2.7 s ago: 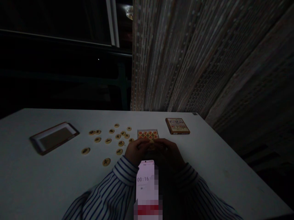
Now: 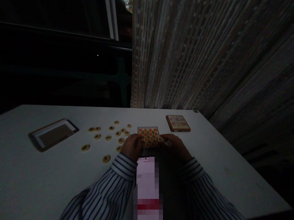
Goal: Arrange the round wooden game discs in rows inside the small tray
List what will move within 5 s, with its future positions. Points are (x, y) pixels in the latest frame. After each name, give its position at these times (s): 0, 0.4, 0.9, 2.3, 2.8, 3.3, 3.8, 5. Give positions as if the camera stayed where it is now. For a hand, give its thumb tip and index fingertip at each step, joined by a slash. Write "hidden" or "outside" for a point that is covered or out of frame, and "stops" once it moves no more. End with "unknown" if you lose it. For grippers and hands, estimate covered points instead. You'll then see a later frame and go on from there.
left hand: (141, 140)/(143, 138) (140, 140)/(142, 138) (140, 141)/(142, 138) (141, 142)/(142, 139) (141, 142)/(142, 139) (141, 142)/(142, 139) (141, 142)/(142, 139) (107, 153)/(106, 148)
right hand: (161, 143)/(160, 136) (161, 145)/(159, 139) (160, 145)/(158, 139) (161, 146)/(158, 141) (161, 146)/(158, 141) (161, 146)/(158, 141) (167, 137)/(164, 135) (160, 141)/(159, 140)

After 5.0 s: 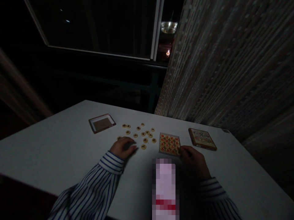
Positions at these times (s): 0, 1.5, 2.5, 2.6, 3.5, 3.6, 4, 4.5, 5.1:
round wooden game disc: hidden (139, 143) (167, 141) (166, 141) (169, 147) (169, 147) (172, 148) (175, 149) (176, 151)
left hand: (135, 147)/(135, 143) (143, 147)/(140, 142) (171, 144)/(168, 139) (171, 145)/(168, 140) (169, 144)/(169, 144) (169, 144)/(169, 145) (164, 141)/(164, 142) (161, 143)/(161, 142) (160, 143)/(161, 142)
right hand: (181, 150)/(180, 149) (169, 149)/(166, 148) (178, 145)/(174, 143) (177, 144)/(173, 143) (169, 151)/(168, 145) (168, 152)/(167, 146) (172, 151)/(172, 145) (174, 152)/(174, 147) (174, 154)/(174, 147)

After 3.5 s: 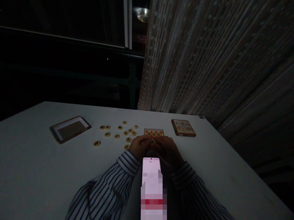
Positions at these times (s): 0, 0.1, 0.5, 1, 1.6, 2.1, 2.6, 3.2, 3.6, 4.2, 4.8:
round wooden game disc: (153, 142) (153, 142) (157, 142) (160, 142) (161, 144) (161, 145) (160, 145) (160, 145) (161, 145) hidden hidden
left hand: (153, 140)/(153, 140) (153, 140)/(153, 141) (148, 138)/(148, 138) (145, 139)/(146, 138) (144, 140)/(146, 138) (145, 140)/(146, 139) (145, 140)/(146, 139) (145, 141)/(146, 140) (146, 140)/(147, 139) (134, 118)/(134, 118) (132, 130)/(135, 126)
right hand: (153, 147)/(152, 140) (153, 147)/(152, 141) (157, 145)/(156, 139) (159, 146)/(158, 140) (159, 147)/(159, 141) (160, 149)/(158, 142) (160, 148)/(158, 142) (160, 148)/(158, 143) (160, 145)/(159, 140) (162, 140)/(160, 139) (157, 122)/(155, 121)

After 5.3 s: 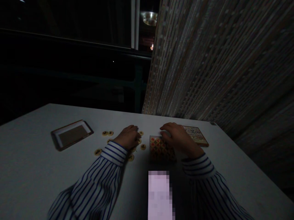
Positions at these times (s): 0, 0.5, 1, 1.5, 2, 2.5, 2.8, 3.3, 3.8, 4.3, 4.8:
round wooden game disc: hidden hidden (147, 132) (156, 133) (160, 134) stops
left hand: (137, 143)/(141, 139) (138, 142)/(139, 142) (146, 135)/(148, 130) (153, 136)/(157, 130) (159, 138)/(161, 131) (160, 138)/(162, 131) (161, 137)/(163, 131) (161, 132)/(162, 133) (160, 130)/(162, 129) (163, 134)/(162, 131) (162, 132)/(160, 133)

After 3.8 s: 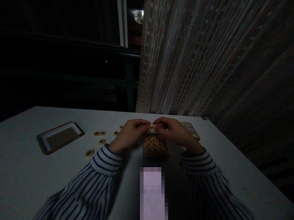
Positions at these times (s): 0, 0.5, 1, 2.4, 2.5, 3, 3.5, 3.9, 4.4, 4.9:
round wooden game disc: (153, 128) (153, 128) (152, 130) (152, 134) (152, 135) (152, 144) hidden hidden hidden hidden
left hand: (151, 126)/(153, 125) (153, 129)/(153, 127) (153, 128)/(151, 129) (149, 132)/(151, 133) (148, 131)/(150, 133) (144, 133)/(145, 135) (143, 132)/(143, 134) (144, 133)/(143, 135) (143, 132)/(141, 134) (142, 131)/(140, 133)
right hand: (158, 128)/(153, 126) (158, 127)/(152, 126) (155, 131)/(150, 128) (154, 136)/(151, 133) (155, 139)/(151, 135) (156, 149)/(155, 146) (153, 152)/(154, 147) stops

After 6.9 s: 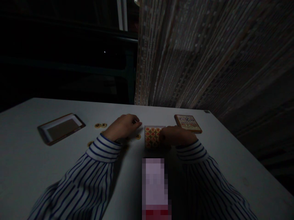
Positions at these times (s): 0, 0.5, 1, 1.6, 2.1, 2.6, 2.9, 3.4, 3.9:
left hand: (142, 123)/(140, 124) (146, 128)/(145, 129) (146, 127)/(145, 129) (142, 125)/(142, 126) (140, 123)/(139, 124) (132, 112)/(131, 112) (129, 110)/(129, 110) (135, 119)/(135, 114) (139, 126)/(140, 123)

